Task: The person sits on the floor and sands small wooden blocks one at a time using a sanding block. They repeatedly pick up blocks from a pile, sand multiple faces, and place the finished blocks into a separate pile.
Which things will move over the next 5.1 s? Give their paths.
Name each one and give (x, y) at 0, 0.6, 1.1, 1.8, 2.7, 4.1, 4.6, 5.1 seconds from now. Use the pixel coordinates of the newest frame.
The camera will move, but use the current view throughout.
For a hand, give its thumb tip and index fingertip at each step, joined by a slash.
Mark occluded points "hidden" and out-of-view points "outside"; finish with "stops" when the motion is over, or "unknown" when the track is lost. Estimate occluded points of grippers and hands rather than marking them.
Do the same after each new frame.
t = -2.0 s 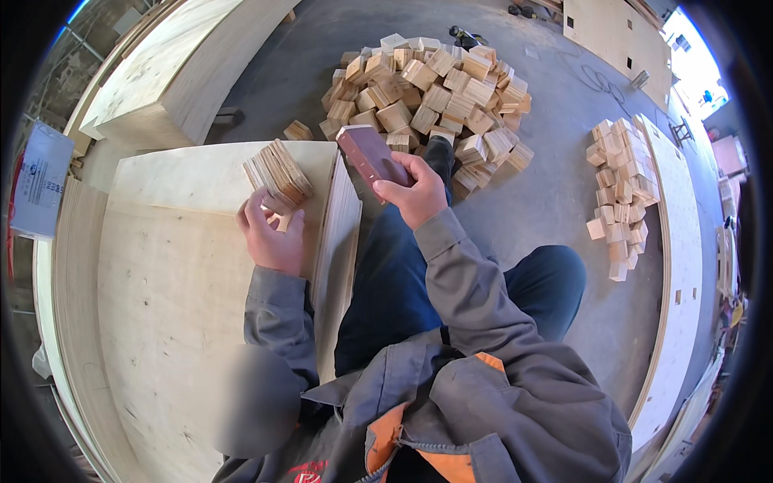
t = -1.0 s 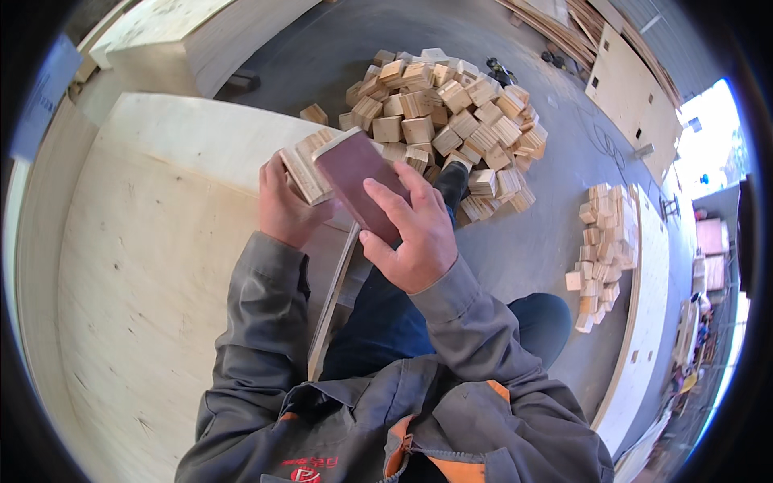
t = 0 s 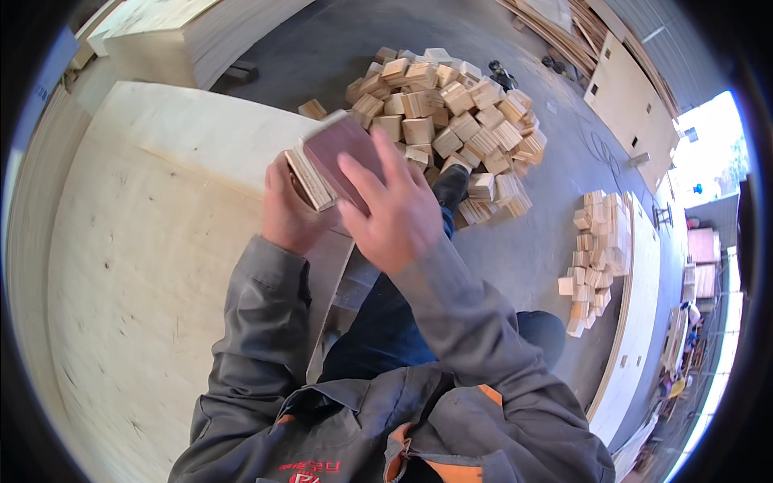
layered plywood block: (318, 173) (294, 168) (289, 171) (285, 171) (311, 172) (331, 172) (335, 168) (338, 163)
reddish-brown sanding block: (349, 163) (343, 179) (327, 152) (321, 141) (354, 179) (358, 182) (315, 131) (362, 200)
left hand: (338, 203)/(302, 153) (317, 193)/(279, 148) (307, 190)/(271, 151) (312, 192)/(276, 150) (288, 179)/(307, 157) (356, 196)/(319, 150) (293, 162)/(327, 145) (358, 200)/(322, 151)
right hand: (347, 207)/(343, 160) (337, 229)/(342, 181) (321, 203)/(315, 156) (317, 187)/(312, 144) (352, 235)/(351, 187) (364, 225)/(357, 179) (317, 172)/(313, 131) (367, 246)/(359, 200)

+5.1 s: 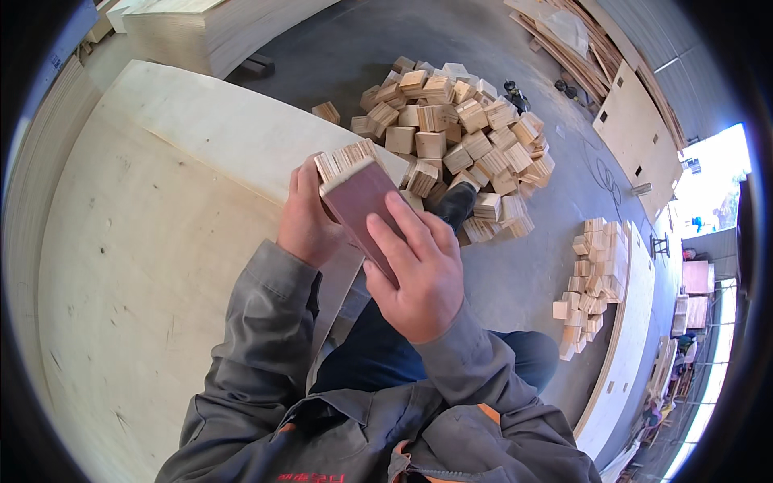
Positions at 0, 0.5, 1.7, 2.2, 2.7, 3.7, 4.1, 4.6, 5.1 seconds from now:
layered plywood block: (347, 171) (347, 185) (353, 181) (355, 182) (358, 179) (360, 182) (357, 179) (361, 181) (364, 178)
reddish-brown sanding block: (371, 214) (376, 185) (377, 137) (413, 207) (385, 135) (418, 212) (388, 141) (407, 216) (408, 137)
right hand: (371, 262)/(368, 214) (374, 227)/(374, 180) (378, 173)/(383, 131) (413, 243)/(426, 197) (395, 145)/(389, 125) (426, 224)/(423, 192) (386, 176)/(395, 133) (401, 258)/(402, 214) (402, 168)/(417, 129)

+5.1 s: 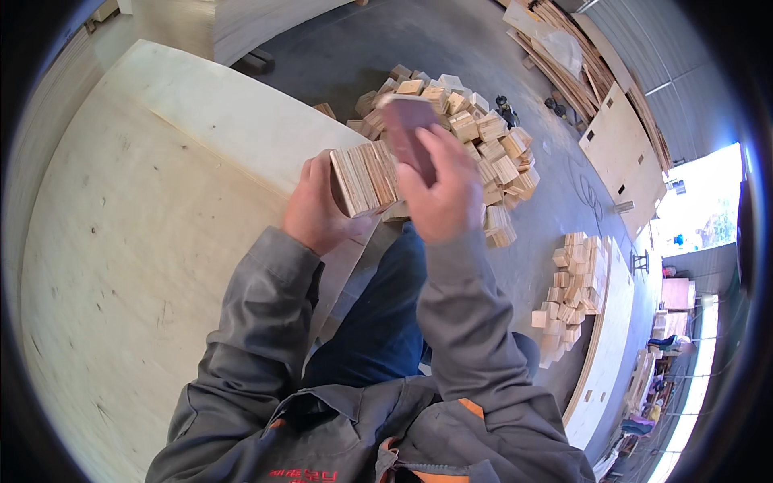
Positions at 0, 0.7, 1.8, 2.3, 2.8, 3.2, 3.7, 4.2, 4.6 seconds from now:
reddish-brown sanding block: (412, 141) (426, 206) (451, 169) (446, 207) (402, 192) (429, 198) (432, 201) (388, 148) (403, 214)
left hand: (367, 216)/(340, 155) (366, 212)/(349, 147) (372, 221)/(335, 135) (348, 214)/(326, 141) (367, 214)/(338, 151) (362, 211)/(335, 150) (363, 213)/(336, 152) (361, 213)/(334, 152) (367, 217)/(336, 153)
right hand: (404, 170)/(422, 134) (418, 230)/(437, 201) (435, 203)/(457, 166) (428, 243)/(451, 209) (390, 229)/(393, 195) (415, 230)/(424, 196) (417, 235)/(432, 201) (382, 183)/(386, 147) (395, 253)/(398, 214)

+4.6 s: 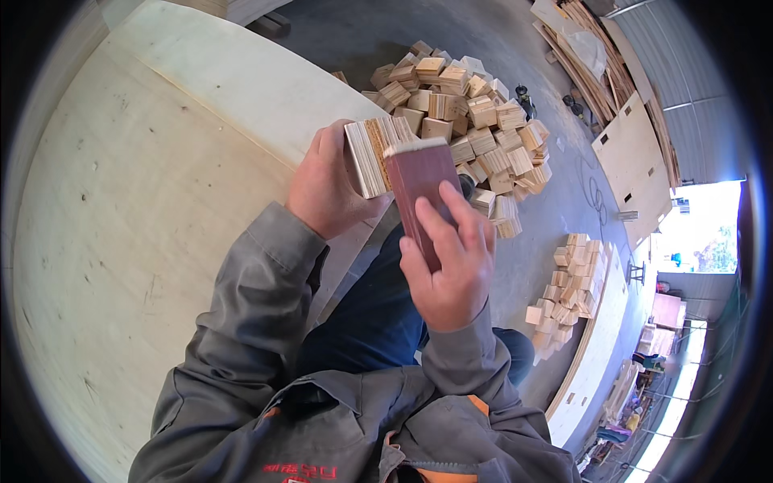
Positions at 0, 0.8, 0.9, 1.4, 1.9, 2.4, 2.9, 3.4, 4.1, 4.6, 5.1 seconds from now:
reddish-brown sanding block: (426, 199) (424, 204) (418, 182) (419, 184) (404, 104) (423, 170) (451, 211) (417, 111) (421, 115) (439, 161) (444, 180)
right hand: (411, 240)/(421, 199) (404, 244)/(414, 205) (400, 220)/(408, 180) (401, 226)/(409, 184) (395, 135)/(403, 99) (411, 208)/(419, 168) (434, 245)/(450, 207) (410, 144)/(418, 108) (412, 147)/(422, 114) (430, 188)/(447, 152) (429, 213)/(446, 174)

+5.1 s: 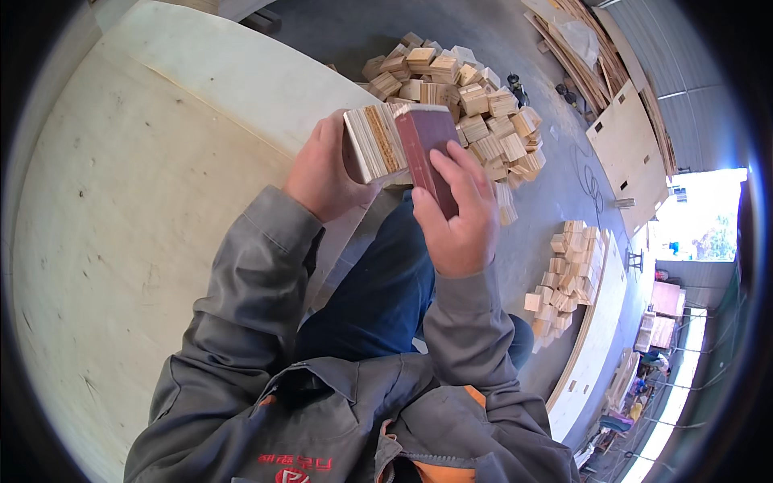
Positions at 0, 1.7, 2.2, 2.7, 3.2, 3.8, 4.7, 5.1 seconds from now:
reddish-brown sanding block: (432, 161) (396, 117) (399, 119) (400, 119) (398, 117) (385, 111) (400, 87) (422, 177)
left hand: (376, 182)/(354, 118) (361, 190)/(356, 179) (311, 115)/(303, 124) (322, 124)/(283, 76) (390, 187)/(358, 118) (382, 185)/(360, 122) stops
right hand: (419, 193)/(434, 154) (390, 153)/(394, 115) (390, 153)/(395, 117) (391, 155)/(396, 118) (390, 154)/(396, 114) (381, 147)/(381, 113) (395, 121)/(400, 86) (414, 219)/(422, 181)

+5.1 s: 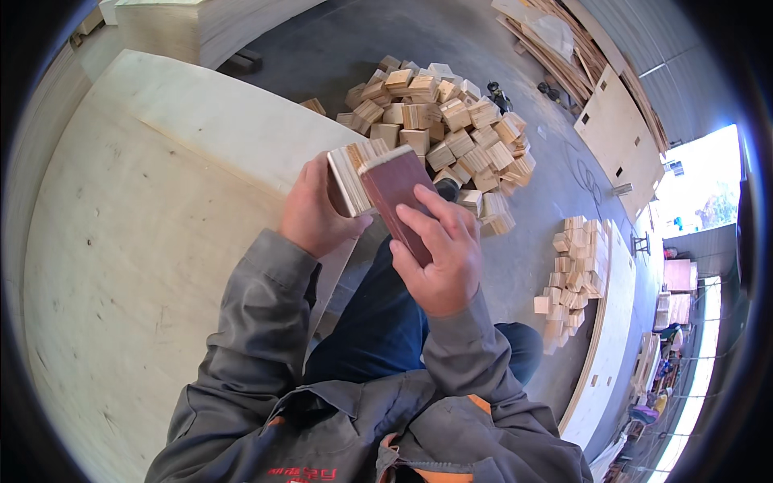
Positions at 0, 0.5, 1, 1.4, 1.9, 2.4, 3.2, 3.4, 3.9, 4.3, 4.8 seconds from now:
layered plywood block: (356, 176) (353, 166) (357, 171) (351, 167) (349, 168) (352, 169) (346, 171) (357, 167) (358, 170) (348, 172) (338, 175)
reddish-brown sanding block: (403, 203) (423, 202) (430, 202) (420, 215) (394, 186) (404, 214) (382, 165) (420, 182) (404, 164) (383, 161) (367, 158)
left hand: (367, 217)/(341, 158) (343, 196)/(324, 131) (353, 206)/(332, 138) (351, 205)/(313, 132) (354, 203)/(330, 144) (358, 202)/(330, 147) stops
right hand: (401, 243)/(403, 208) (414, 227)/(431, 196) (421, 229)/(439, 200) (406, 253)/(425, 224) (383, 223)/(385, 196) (390, 249)/(393, 222) (376, 202)/(376, 170) (403, 217)/(410, 185) (386, 199)/(389, 168) (372, 198)/(372, 166) (364, 195)/(361, 163)

